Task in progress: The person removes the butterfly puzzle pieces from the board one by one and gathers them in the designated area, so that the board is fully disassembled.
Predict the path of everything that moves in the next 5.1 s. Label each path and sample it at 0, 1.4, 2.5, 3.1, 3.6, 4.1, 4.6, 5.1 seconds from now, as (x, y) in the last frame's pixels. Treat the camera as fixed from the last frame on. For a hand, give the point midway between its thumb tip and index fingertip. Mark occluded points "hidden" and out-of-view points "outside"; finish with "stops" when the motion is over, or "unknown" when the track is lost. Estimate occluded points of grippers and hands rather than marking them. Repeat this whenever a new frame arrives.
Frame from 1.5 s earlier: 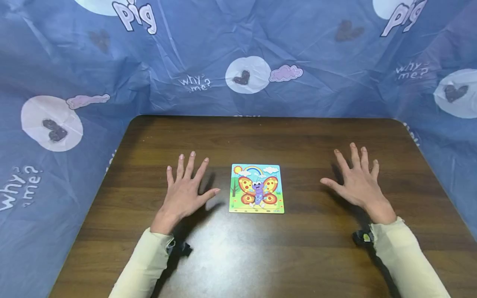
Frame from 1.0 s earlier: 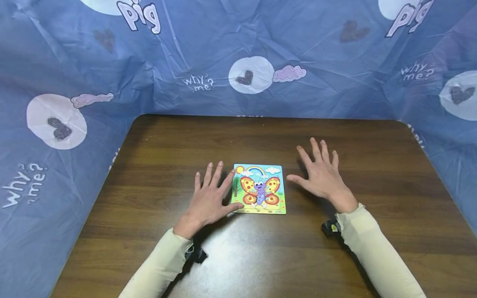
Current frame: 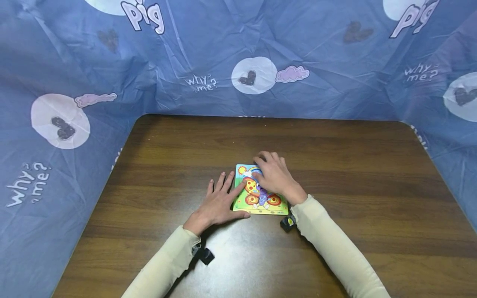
right hand: (249, 165) (236, 171) (237, 171) (237, 172) (236, 172) (237, 171) (242, 169) (245, 169)

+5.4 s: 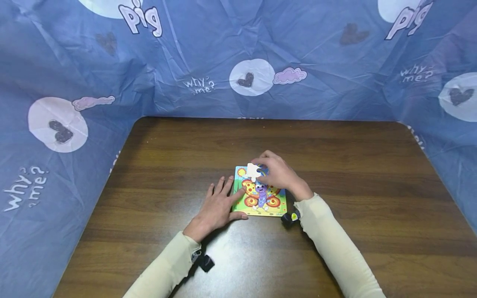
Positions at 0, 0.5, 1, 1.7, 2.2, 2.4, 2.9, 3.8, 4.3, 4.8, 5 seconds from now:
sun and cloud puzzle piece: (254, 171) (271, 167) (287, 165) (306, 165) (311, 165) stops
right hand: (251, 169) (266, 168) (282, 166) (301, 165) (305, 164) (306, 164) (306, 165) (306, 153) (277, 157) (255, 164) (250, 168)

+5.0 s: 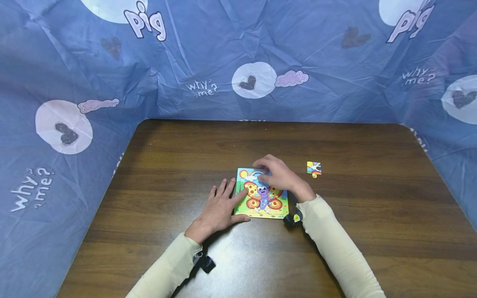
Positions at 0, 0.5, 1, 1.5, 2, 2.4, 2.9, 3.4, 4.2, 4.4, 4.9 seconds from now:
blue rainbow puzzle piece: (260, 175) (260, 175) (260, 175) (260, 175) (258, 178) (260, 178) (261, 177) (262, 177) (262, 176) (261, 175) (272, 171)
right hand: (252, 170) (245, 178) (246, 179) (245, 179) (247, 181) (248, 180) (251, 178) (251, 177) (253, 177) (253, 175) (261, 172)

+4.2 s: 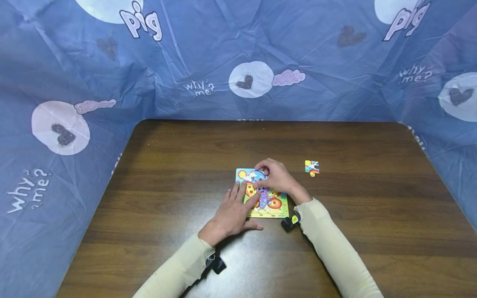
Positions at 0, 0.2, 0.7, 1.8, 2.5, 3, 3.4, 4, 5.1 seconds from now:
blue rainbow puzzle piece: (259, 175) (259, 174) (269, 170) (319, 164) (337, 164) stops
right hand: (251, 176) (251, 174) (259, 171) (307, 165) (323, 165) (324, 167) (323, 167) (324, 167) (316, 158)

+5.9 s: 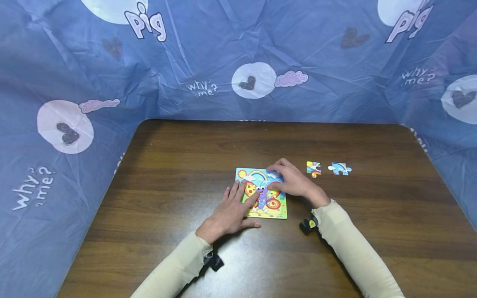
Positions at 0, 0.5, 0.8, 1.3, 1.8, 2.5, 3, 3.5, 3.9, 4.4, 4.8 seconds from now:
cloud and wing tip puzzle piece: (275, 177) (275, 177) (275, 177) (275, 177) (275, 177) (276, 180) (277, 178) (277, 177) (283, 175) (310, 168) (332, 162)
right hand: (263, 177) (263, 178) (262, 180) (262, 184) (262, 185) (265, 185) (267, 176) (267, 176) (274, 174) (300, 168) (320, 163)

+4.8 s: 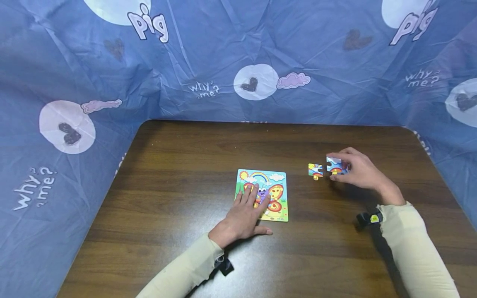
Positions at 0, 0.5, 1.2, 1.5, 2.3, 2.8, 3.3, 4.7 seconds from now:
cloud and wing tip puzzle piece: (335, 165) (360, 163) (369, 170) stops
right hand: (322, 165) (346, 165) (355, 172) (355, 172) (353, 172) (347, 163) (310, 161) (241, 186)

